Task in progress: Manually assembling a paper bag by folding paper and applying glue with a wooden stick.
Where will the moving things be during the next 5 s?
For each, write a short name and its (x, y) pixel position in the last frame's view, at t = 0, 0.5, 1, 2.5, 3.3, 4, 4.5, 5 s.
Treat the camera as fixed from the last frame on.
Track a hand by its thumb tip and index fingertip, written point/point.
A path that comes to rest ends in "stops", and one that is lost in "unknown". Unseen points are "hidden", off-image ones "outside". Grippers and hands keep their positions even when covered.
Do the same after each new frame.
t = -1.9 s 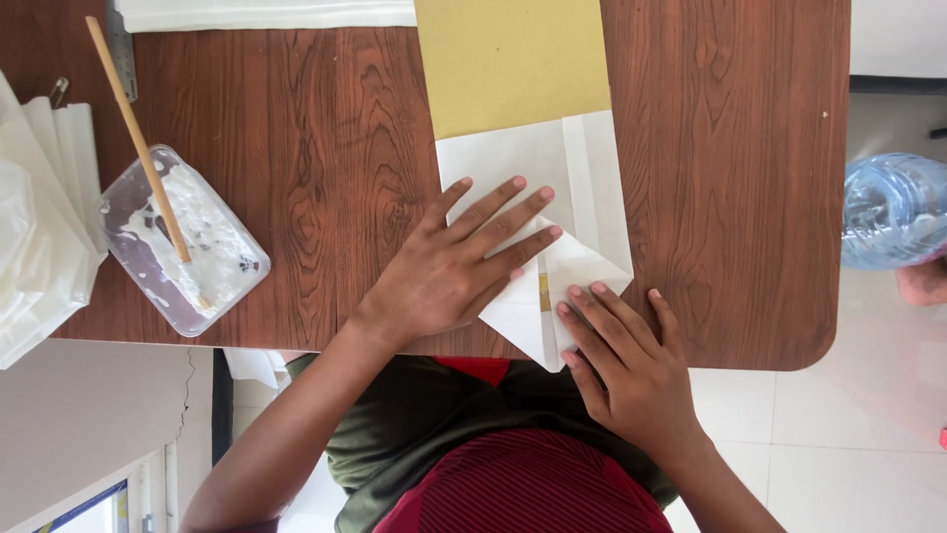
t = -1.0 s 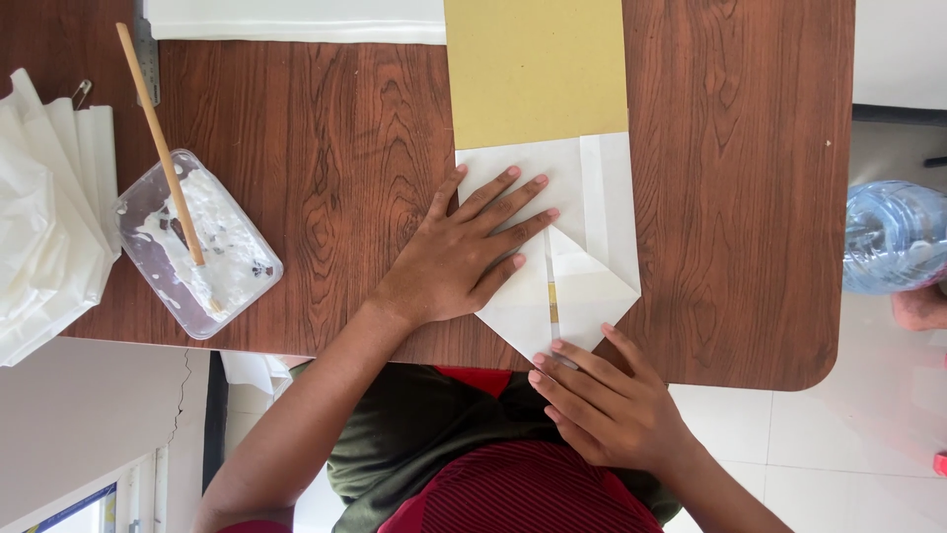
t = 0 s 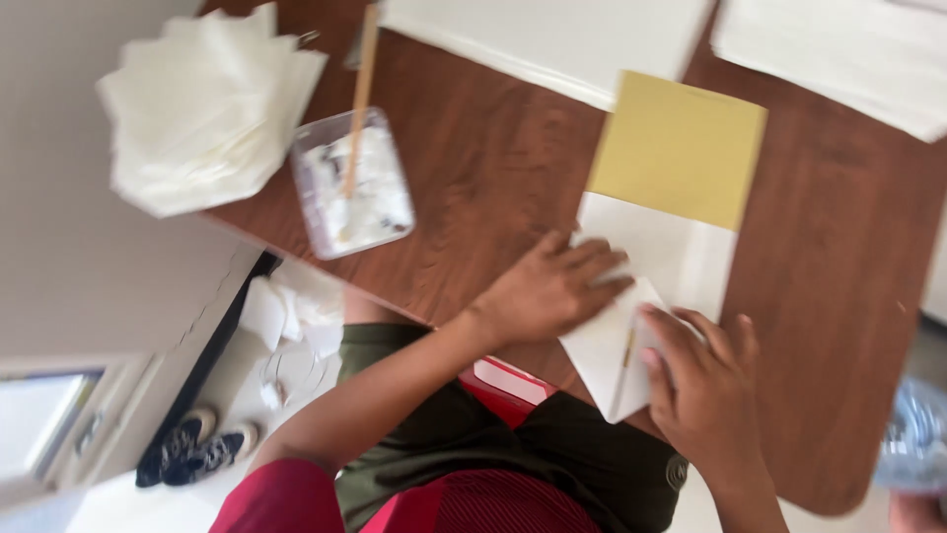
wooden glue stick: (360, 111) (360, 111) (360, 113) (426, 89) (805, 219) (808, 272) (801, 286) (819, 293)
white paper bag with yellow cardboard insert: (648, 284) (609, 281) (564, 290) (572, 270) (617, 271) (633, 274) stops
left hand: (602, 293)/(628, 279) (581, 332)/(573, 317) (559, 309)/(551, 327) (567, 313)/(566, 321) (569, 313)/(583, 286) (581, 308)/(587, 288) stops
right hand: (651, 350)/(644, 313) (640, 229)/(633, 218) (330, 108)/(353, 125) (396, 71)/(414, 80) (880, 182)/(852, 203) (792, 262)/(773, 268) (788, 277)/(769, 279) (813, 284)/(791, 283)

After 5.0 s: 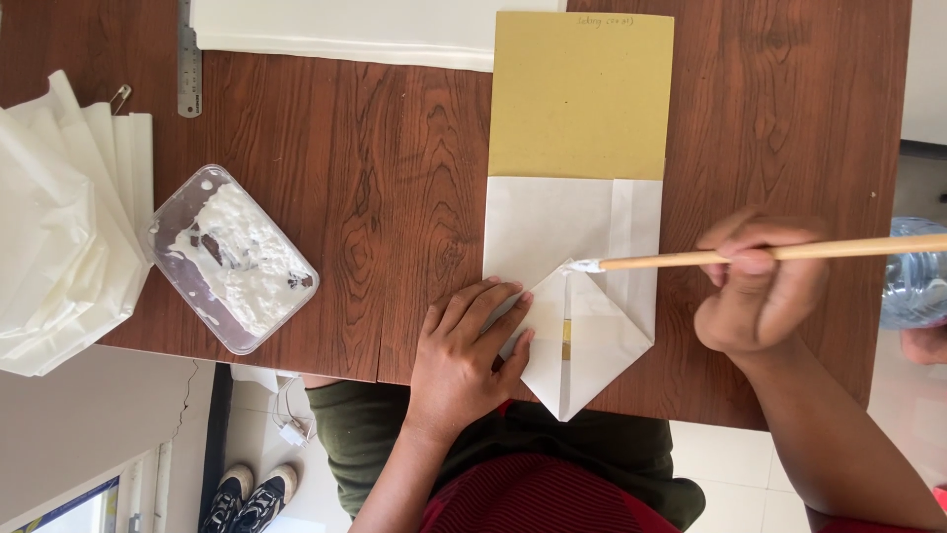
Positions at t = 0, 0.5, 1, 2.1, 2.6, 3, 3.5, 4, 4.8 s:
wooden glue stick: (769, 253) (769, 230) (778, 242) (759, 265) (751, 270) (754, 281) (753, 280) (752, 278) (386, 164)
white paper bag with yellow cardboard insert: (571, 275) (572, 275) (573, 272) (573, 270) (574, 271) (573, 272) (570, 272) (572, 273) (522, 302)
left hand: (528, 328)/(527, 299) (529, 327)/(529, 301) (530, 326)/(530, 299) (530, 324)/(527, 294) (529, 323)/(521, 300) (528, 324)/(520, 301) (526, 325)/(518, 302) (527, 326)/(518, 302) (506, 333)/(495, 327)
right hand: (757, 258)/(735, 249) (765, 233)/(740, 230) (781, 237)/(754, 234) (773, 265)/(750, 255) (714, 273)/(699, 262) (724, 278)/(710, 265) (745, 280)/(739, 261) (810, 270)/(790, 262) (341, 172)/(363, 171)

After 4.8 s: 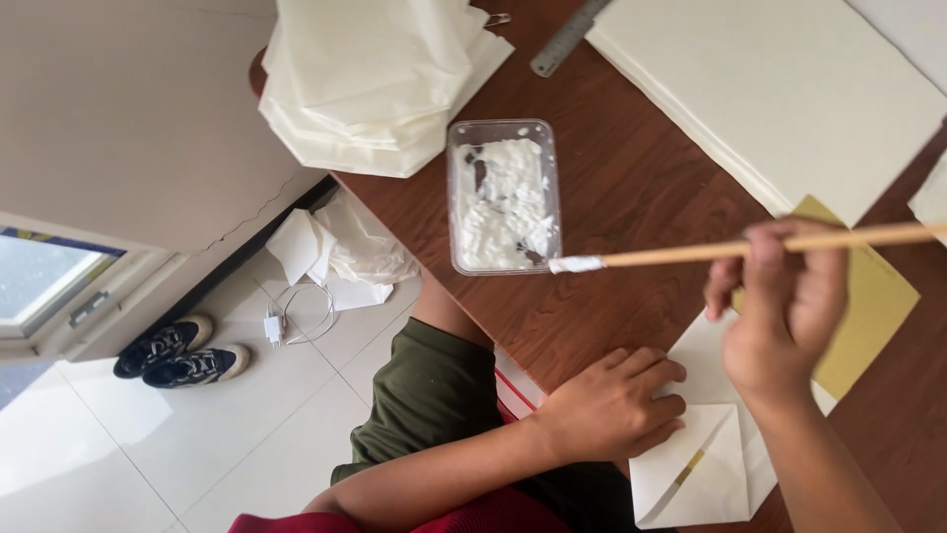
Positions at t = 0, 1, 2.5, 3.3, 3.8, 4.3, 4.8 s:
wooden glue stick: (755, 247) (532, 123) stops
white paper bag with yellow cardboard insert: (718, 407) (729, 404) (685, 401) stops
left hand: (684, 420)/(664, 406) (677, 407)/(675, 399) (698, 417)/(707, 421) (687, 410)/(707, 419) (688, 406)/(708, 418) (666, 430)/(708, 429) (662, 431)/(706, 434)
right hand: (764, 239)/(761, 246) (784, 389)/(782, 375) (749, 466)/(751, 470) (728, 466)/(718, 483) (722, 469)/(714, 479) (718, 475)/(713, 483) (744, 532)/(727, 500)

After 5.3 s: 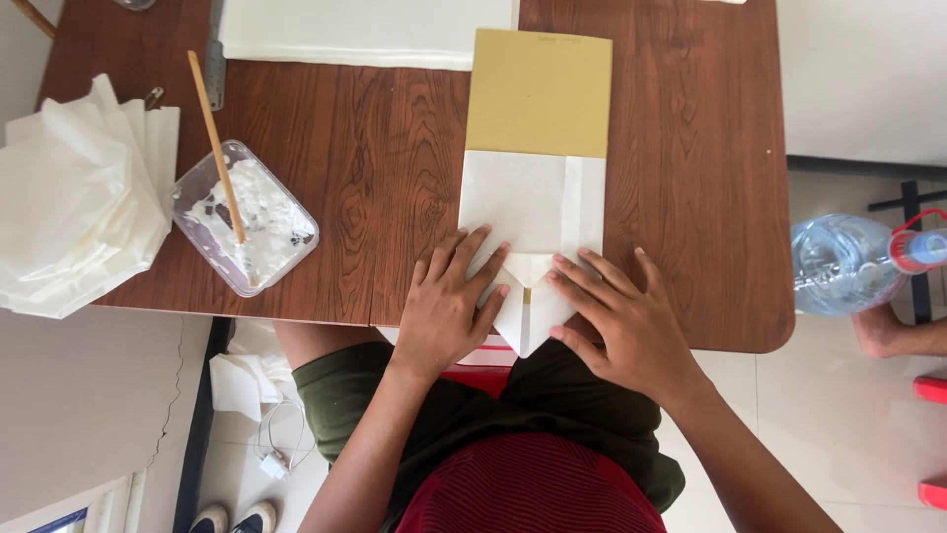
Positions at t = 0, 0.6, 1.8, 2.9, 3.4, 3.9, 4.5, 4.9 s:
wooden glue stick: (219, 157) (219, 157) (219, 157) (281, 136) (407, 149) (620, 159) (767, 299) (724, 393)
white paper bag with yellow cardboard insert: (530, 234) (532, 224) (572, 210) (572, 210) (572, 210) (572, 210) (548, 231) (539, 218)
left hand: (501, 288)/(507, 252) (501, 295)/(507, 258) (364, 363)/(367, 360) (449, 322)/(449, 314) (423, 322)/(420, 320) (420, 334)/(412, 337) (522, 299)/(546, 266) (540, 263)/(568, 221)
right hand: (551, 327)/(545, 278) (534, 350)/(522, 299) (551, 267)/(535, 244) (250, 100)/(272, 98) (404, 120)/(417, 123) (665, 181)/(661, 158) (874, 327)/(817, 309) (760, 405)/(711, 380)

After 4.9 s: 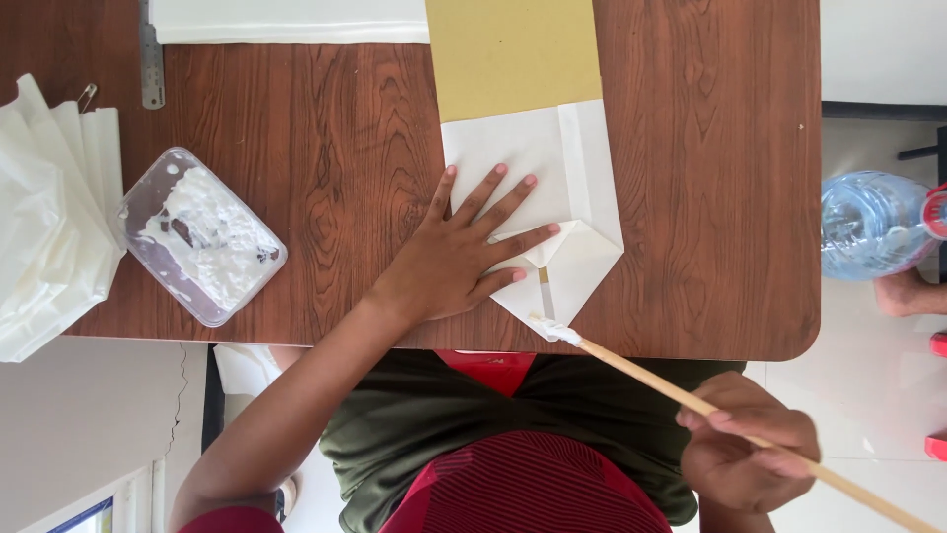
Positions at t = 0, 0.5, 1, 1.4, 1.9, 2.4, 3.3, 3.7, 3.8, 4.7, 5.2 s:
wooden glue stick: (732, 423) (726, 426) (720, 419) (696, 425) (737, 396) (729, 399) (692, 412) (714, 404) (710, 406) (474, 118) (152, 133)
white paper bag with yellow cardboard insert: (533, 203) (539, 203) (541, 204) (538, 205) (539, 203) (537, 205) (536, 204) (535, 204) (538, 203) (550, 198) (548, 184)
left hand: (528, 275)/(559, 225) (526, 278)/(557, 226) (527, 277)/(558, 225) (527, 275)/(557, 224) (528, 272)/(559, 222) (530, 272)/(559, 222) (531, 273)/(559, 221) (528, 272)/(558, 221) (529, 271)/(558, 221) (494, 340)/(482, 255) (471, 350)/(469, 271)
right hand: (774, 451)/(719, 414) (762, 453)/(701, 413) (753, 446)/(704, 405) (745, 452)/(710, 430) (809, 425)/(755, 397) (790, 447)/(744, 400) (742, 443)/(680, 402) (766, 436)/(713, 403) (759, 440)/(705, 401) (449, 99)/(448, 133) (64, 140)/(120, 169)

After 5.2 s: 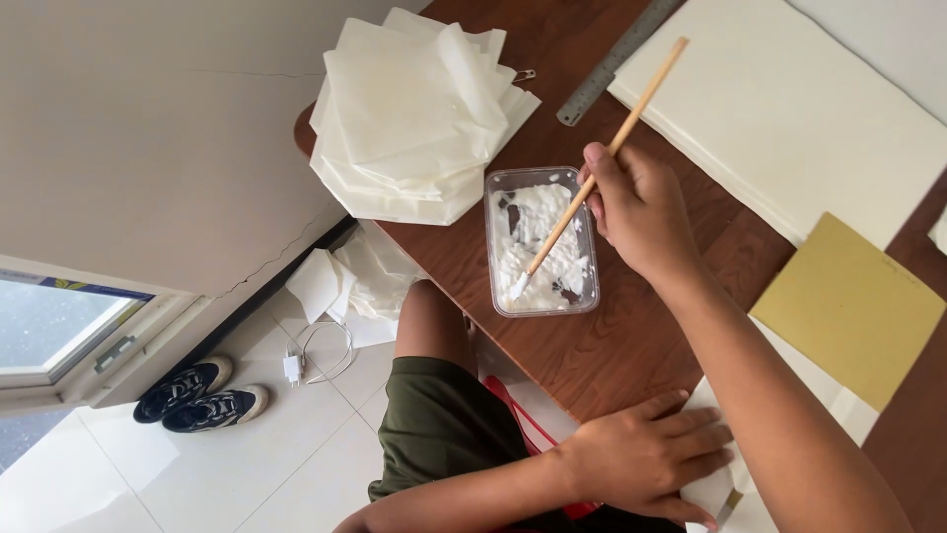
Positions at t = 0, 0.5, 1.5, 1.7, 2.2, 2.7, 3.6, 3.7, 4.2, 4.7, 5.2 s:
wooden glue stick: (601, 167) (566, 174) stops
white paper bag with yellow cardboard insert: (769, 407) (758, 430) (785, 452) (790, 453) (789, 454) (784, 453) (785, 447) (786, 449) (784, 446) (784, 444) (774, 440)
left hand: (707, 528)/(725, 451) (715, 520)/(726, 453) (694, 515)/(714, 499) (702, 519)/(717, 509) (709, 514)/(717, 515) (710, 515)/(710, 513) (738, 497)/(732, 492) (740, 493)/(730, 490) (748, 491)/(731, 481) (744, 486)/(738, 465) (726, 474)/(739, 446)
right hand: (596, 150)/(588, 185) (745, 325)/(731, 302) outside outside outside outside (763, 531)/outside (765, 531)/outside (758, 509)/(763, 523) (748, 496)/(765, 510) (748, 505)/(803, 526)

